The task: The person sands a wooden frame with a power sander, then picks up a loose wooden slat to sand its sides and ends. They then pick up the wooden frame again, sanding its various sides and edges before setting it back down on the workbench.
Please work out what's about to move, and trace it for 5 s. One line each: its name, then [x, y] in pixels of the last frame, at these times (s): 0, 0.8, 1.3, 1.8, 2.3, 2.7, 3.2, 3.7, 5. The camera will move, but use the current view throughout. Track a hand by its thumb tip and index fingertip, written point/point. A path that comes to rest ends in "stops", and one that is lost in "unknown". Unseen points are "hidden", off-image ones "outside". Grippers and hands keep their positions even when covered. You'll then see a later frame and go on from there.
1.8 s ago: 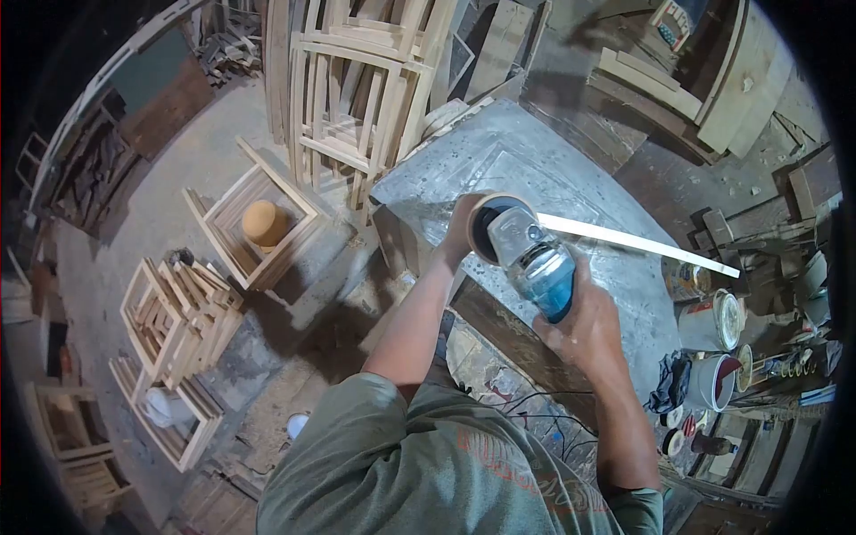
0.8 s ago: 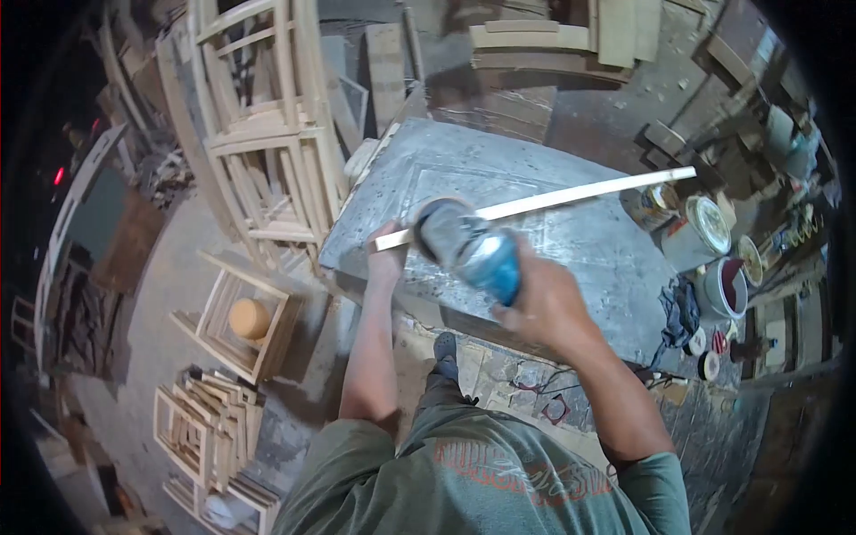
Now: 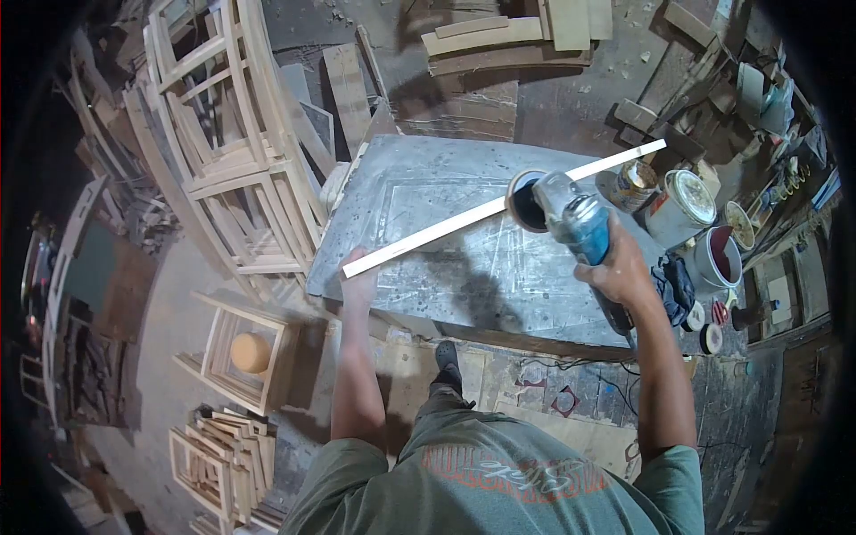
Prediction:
blue angle grinder with sanding disc: [579, 227] [681, 286] [641, 384] [634, 379] [571, 309] [517, 296] [452, 268] [519, 239] [573, 340]
light wooden frame with crossbar: [506, 205] [526, 164] [533, 169] [500, 66] [472, 161] [454, 164] [449, 157] [447, 152] [443, 143]
left hand: [378, 256]/[372, 264] [356, 201]/[328, 183] [496, 156]/[480, 134] [440, 100]/[418, 111] [395, 224]/[386, 222] [383, 211]/[379, 208] [375, 203]/[374, 201] [372, 200]/[370, 196] [490, 141]/[491, 114]
right hand: [582, 268]/[600, 214] [670, 297]/[675, 285] [626, 396]/[637, 382] [610, 388]/[623, 368] [564, 339]/[569, 328] [512, 321]/[524, 289] [466, 292]/[477, 256] [517, 263]/[540, 232] [559, 365]/[577, 340]

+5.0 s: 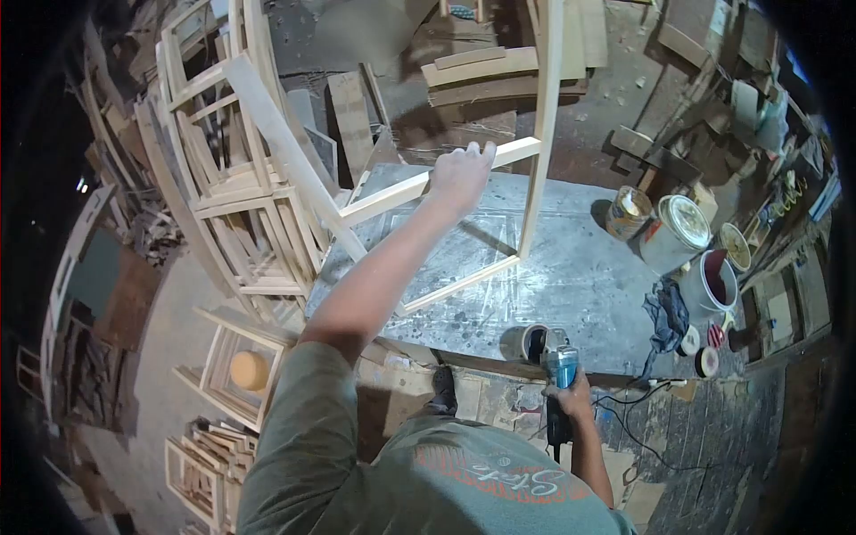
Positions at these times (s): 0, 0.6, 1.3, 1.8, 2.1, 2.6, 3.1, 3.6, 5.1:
blue angle grinder with sanding disc: [562, 368] [596, 396] [588, 398] [586, 401] [585, 402] [591, 399] [594, 349] [557, 282] [555, 270]
light wooden frame with crossbar: [435, 179] [368, 140] [398, 240] [404, 244] [395, 242] [475, 185] [537, 237] [567, 237] [564, 236]
left hand: [479, 177]/[480, 150] [400, 115]/[375, 106] [403, 242]/[381, 230] [442, 204]/[431, 163] [512, 211]/[507, 177] [450, 35]/[433, 45] [459, 170]/[463, 184] [484, 229]/[486, 227] [478, 211]/[480, 218]
right hand: [547, 392]/[566, 368] [580, 417]/[599, 398] [573, 418]/[590, 396] [568, 421]/[587, 402] [565, 422]/[587, 403] [572, 420]/[591, 400] [580, 379]/[598, 352] [564, 322]/[580, 272] [560, 308]/[577, 260]

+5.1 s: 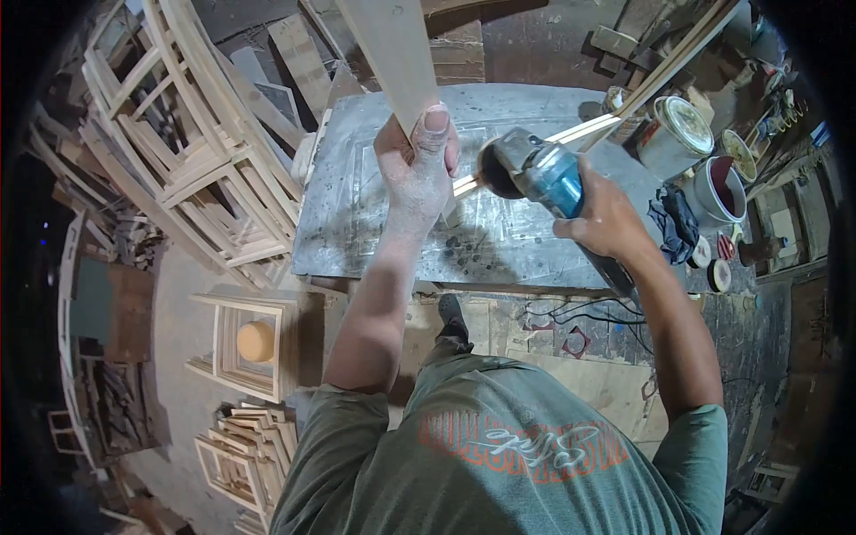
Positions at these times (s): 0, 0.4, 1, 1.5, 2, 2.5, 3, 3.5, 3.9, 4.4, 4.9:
blue angle grinder with sanding disc: [551, 179] [523, 182] [598, 165] [639, 138] [566, 158] [570, 204] [673, 302] [615, 293] [568, 295] [519, 207] [515, 192]
light wooden frame with crossbar: [556, 139] [548, 145] [522, 162] [534, 152] [492, 173] [528, 142] [512, 106] [495, 194] stops
left hand: [433, 114]/[444, 126] [436, 118]/[446, 127] [430, 122]/[442, 125] [436, 110]/[448, 124] [431, 109]/[443, 124] [399, 72]/[423, 102] [304, 128]/[342, 136] [383, 226]/[398, 245] [479, 294]/[480, 305] [445, 301]/[442, 315] [429, 311]/[430, 325]
right hand: [563, 225]/[575, 166] [542, 230]/[551, 165] [610, 213]/[627, 159] [641, 176]/[653, 142] [580, 203]/[593, 156] [590, 252]/[596, 187] [657, 329]/[675, 294] [603, 322]/[620, 291] [561, 323]/[579, 288] [528, 226]/[535, 190] [522, 213]/[533, 185]

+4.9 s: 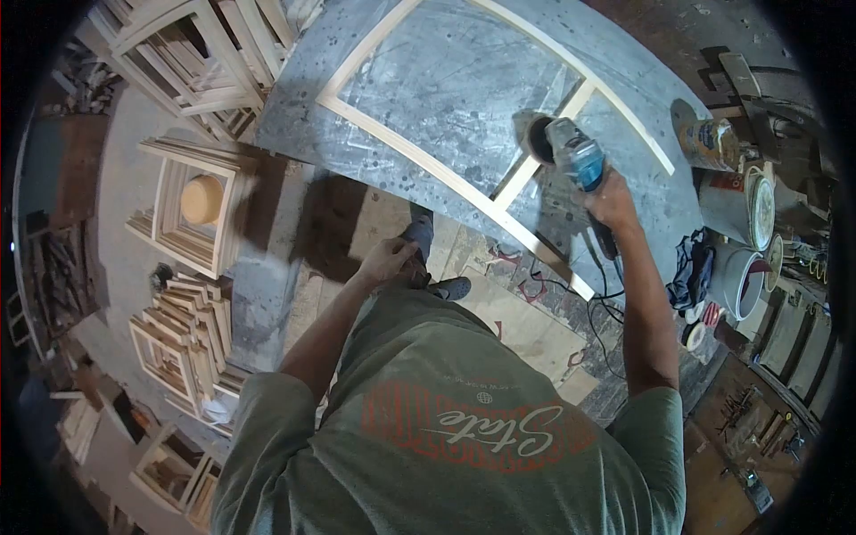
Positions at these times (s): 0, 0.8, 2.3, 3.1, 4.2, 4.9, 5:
blue angle grinder with sanding disc: [579, 159] [553, 198] [533, 256] [589, 368] [587, 361] [593, 351] [591, 351]
left hand: [415, 245]/[409, 258] [416, 252]/[410, 260] [437, 199]/[423, 163] [583, 122]/[593, 94] unknown
right hand: [576, 192]/[601, 163] [558, 231]/[584, 192] [532, 293]/[560, 260] [561, 373]/[580, 369] [552, 364]/[576, 362] [561, 359]/[581, 355] [560, 359]/[581, 355]

